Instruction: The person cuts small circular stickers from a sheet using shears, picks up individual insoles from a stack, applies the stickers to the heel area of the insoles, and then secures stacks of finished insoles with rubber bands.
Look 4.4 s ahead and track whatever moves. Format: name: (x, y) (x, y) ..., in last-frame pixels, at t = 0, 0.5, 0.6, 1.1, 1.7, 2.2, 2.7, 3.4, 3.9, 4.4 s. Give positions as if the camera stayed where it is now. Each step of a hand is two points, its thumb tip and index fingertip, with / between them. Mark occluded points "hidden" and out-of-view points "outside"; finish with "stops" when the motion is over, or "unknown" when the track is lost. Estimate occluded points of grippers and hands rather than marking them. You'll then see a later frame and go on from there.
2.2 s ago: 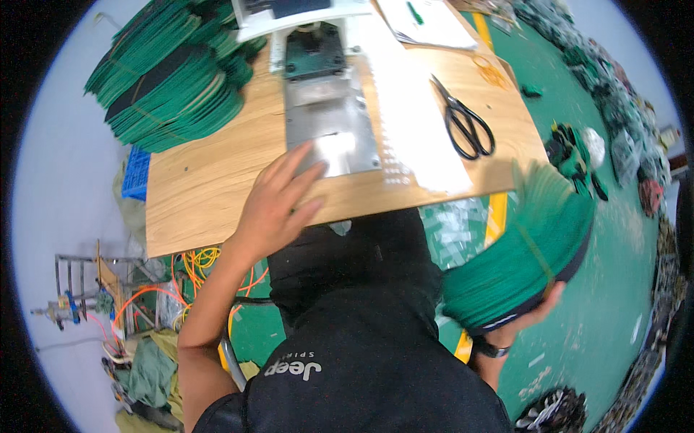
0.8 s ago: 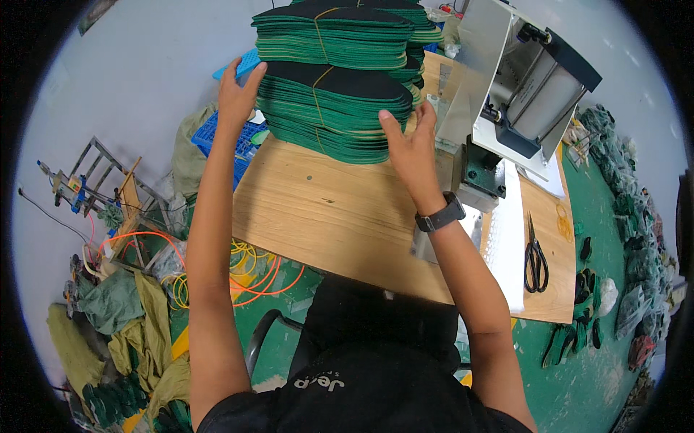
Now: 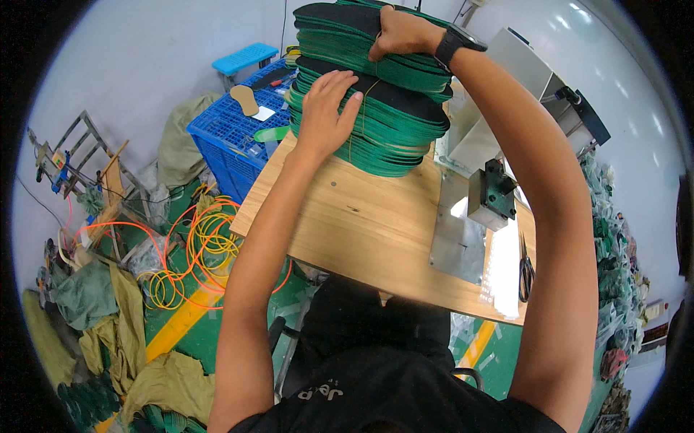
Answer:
green insole bundle with yellow rubber band: (371, 47) (344, 164) (329, 213) (310, 241) (311, 240) (267, 249) (370, 40) (369, 84) stops
stack of black-topped green insoles: hidden hidden hidden hidden hidden (320, 235) (408, 291) (434, 249) (420, 259) (428, 264)
left hand: (357, 94)/(351, 75) (341, 152)/(255, 86) (315, 209)/(267, 150) (323, 246)/(275, 200) (319, 248)/(285, 202) (264, 254)/(238, 211) (370, 52)/outside (369, 286)/(394, 233) (355, 262)/(361, 224) (368, 275)/(380, 232)
right hand: (373, 57)/(396, 31) (359, 151)/(350, 133) (328, 194)/(332, 189) (322, 293)/(348, 221) (331, 281)/(344, 228) (336, 292)/(334, 248) (436, 331)/(436, 281) (410, 315)/(429, 269) (440, 281)/(454, 244) (450, 290)/(465, 255)

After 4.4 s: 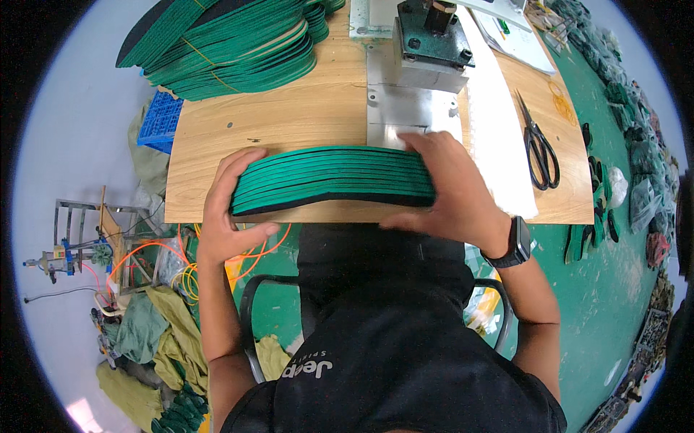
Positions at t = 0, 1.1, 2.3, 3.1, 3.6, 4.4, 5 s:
stack of black-topped green insoles: (331, 179) (360, 179) (355, 106) stops
black shears: (537, 143) (537, 143) (537, 143) (537, 143) (544, 150) (554, 161) (531, 208)
clear strip of white logo stickers: hidden hidden hidden (484, 116) (519, 115) (453, 187) (462, 230)
left hand: (276, 215)/(263, 160) (214, 150)/(265, 124) (291, 138)/(271, 75) (294, 286)/(281, 278) (482, 196)/(478, 128) (479, 152)/(488, 170) (496, 219)/(493, 224)
right hand: (405, 200)/(405, 143) (460, 164)/(446, 132) (423, 124)/(452, 89) (503, 94)/(510, 61) (543, 123)/(532, 121) (557, 161)/(560, 143) (509, 213)/(531, 179)

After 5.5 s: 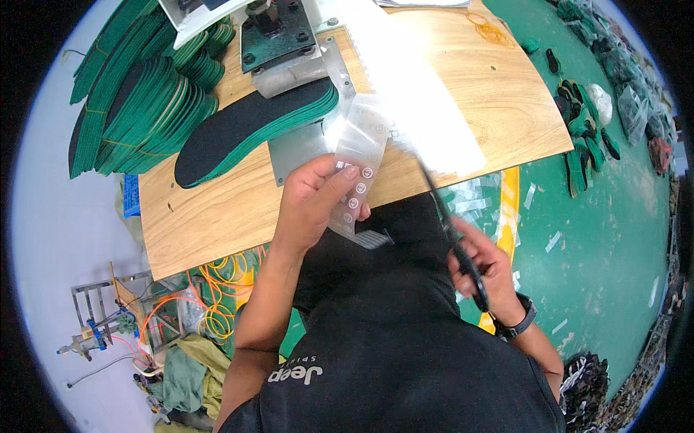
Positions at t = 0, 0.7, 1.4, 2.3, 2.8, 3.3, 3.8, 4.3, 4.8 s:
black shears: (453, 238) (442, 242) (501, 101) (476, 61) stops
clear strip of white logo stickers: (354, 189) (382, 215) (395, 246) (340, 243) (325, 168) (331, 153) (333, 154) (329, 160) (339, 156)
blank clear film offcut: (367, 121) (410, 165) (419, 185) hidden hidden hidden hidden hidden hidden
left hand: (353, 169)/(364, 175) (390, 197)/(397, 201) (412, 224)/(419, 242) (301, 240)/(341, 219) (238, 124)/(229, 86) (267, 133)/(251, 90) (267, 130)/(251, 89) (259, 125)/(250, 98) (221, 118)/(224, 118)
right hand: (450, 286)/(454, 220) (443, 298)/(436, 217) (510, 122)/(518, 92) (337, 267)/(331, 241) (316, 157)/(314, 171) (317, 109)/(310, 125) (318, 109)/(312, 125) (319, 109)/(314, 127) (322, 108)/(316, 120)

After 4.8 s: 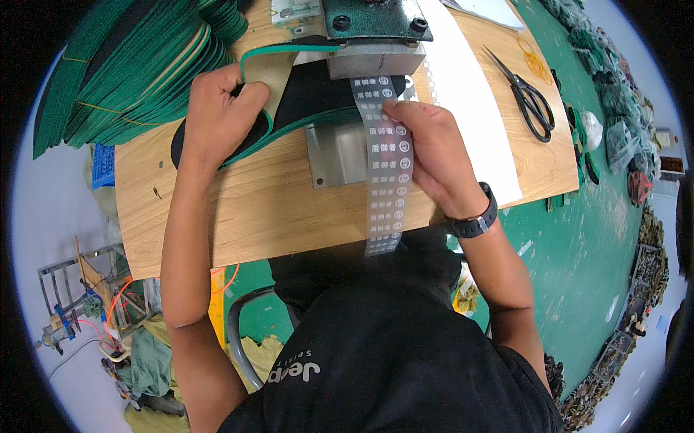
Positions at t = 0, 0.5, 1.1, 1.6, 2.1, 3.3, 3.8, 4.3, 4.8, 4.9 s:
clear strip of white logo stickers: (387, 162) (386, 169) (418, 180) (383, 164) (377, 175) (374, 166) (370, 173) (382, 162) (375, 166) (374, 169)
left hand: (256, 88)/(255, 87) (268, 90)/(268, 88) (299, 102)/(284, 75) (252, 75)/(258, 69) (301, 99)/(287, 79) (248, 73)/(254, 66) (298, 106)/(287, 76) (266, 82)/(268, 66) (258, 80)/(260, 67) (268, 89)/(268, 72)
right hand: (391, 109)/(379, 120) (388, 105)/(378, 122) (437, 133)/(424, 143) (384, 102)/(377, 120) (380, 102)/(372, 122) (383, 111)/(379, 132) (383, 106)/(379, 133) (399, 109)/(389, 123) (381, 107)/(377, 129) (382, 107)/(377, 131)

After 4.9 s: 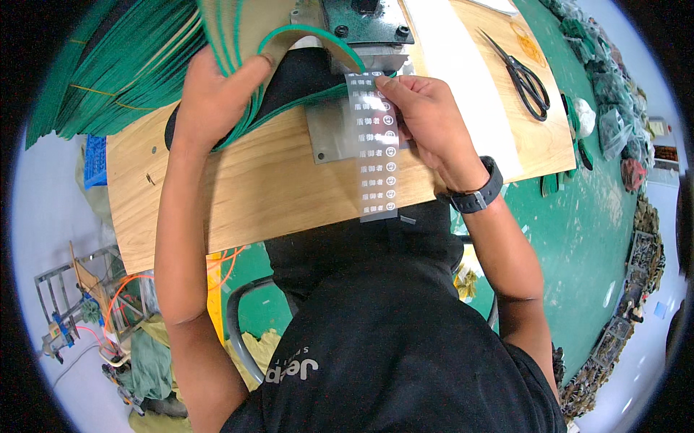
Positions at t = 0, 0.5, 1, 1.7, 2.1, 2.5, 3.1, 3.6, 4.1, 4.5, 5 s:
clear strip of white logo stickers: (375, 143) (401, 147) (378, 132) (380, 132) (372, 127) (372, 124) (382, 125) (376, 117) (377, 129) (397, 115) (405, 113)
left hand: (267, 65)/(265, 50) (285, 77)/(277, 60) (256, 59)/(256, 39) (301, 93)/(287, 34) (263, 62)/(258, 43) (251, 64)/(251, 47) (301, 95)/(282, 43) (246, 62)/(241, 52) (261, 71)/(251, 58) (297, 100)/(277, 29) (292, 93)/(278, 42)
right hand: (381, 81)/(377, 105) (408, 102)/(398, 120) (379, 83)/(376, 104) (387, 89)/(380, 110) (379, 85)/(378, 109) (375, 82)/(375, 106) (394, 94)/(388, 115) (377, 85)/(381, 109) (378, 89)/(382, 112) (407, 86)/(401, 104) (420, 82)/(413, 100)

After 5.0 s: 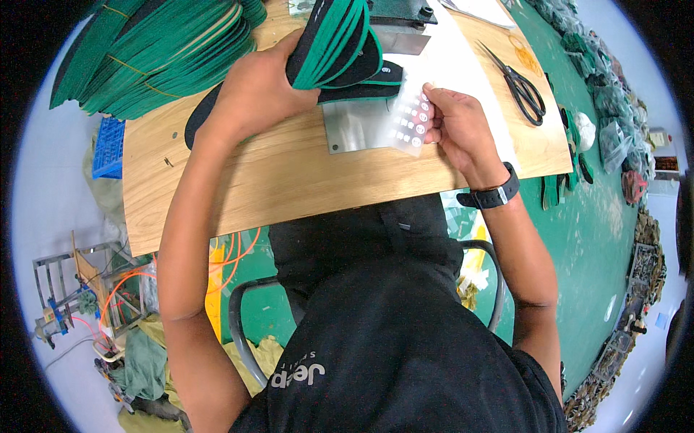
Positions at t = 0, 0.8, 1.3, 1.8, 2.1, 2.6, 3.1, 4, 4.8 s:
stack of black-topped green insoles: (293, 78) (283, 87) (288, 84) (287, 82) (288, 82) (291, 88) (282, 83) stops
clear strip of white logo stickers: (410, 114) (383, 110) (380, 117) (378, 108) (377, 107) (374, 114) (395, 103) (375, 104) (374, 102)
left hand: (309, 91)/(299, 45) (264, 58)/(259, 52) (278, 67)/(265, 52) (288, 73)/(275, 52) (289, 75)/(273, 52) (307, 96)/(290, 41) (285, 74)/(273, 41) (261, 66)/(251, 55) (268, 69)/(257, 62)
right hand: (424, 87)/(418, 102) (386, 90)/(388, 112) (383, 89)/(390, 116) (385, 92)/(393, 118) (386, 95)/(391, 115) (388, 98)/(389, 120) (407, 83)/(408, 107) (384, 93)/(393, 118) (387, 92)/(392, 117)

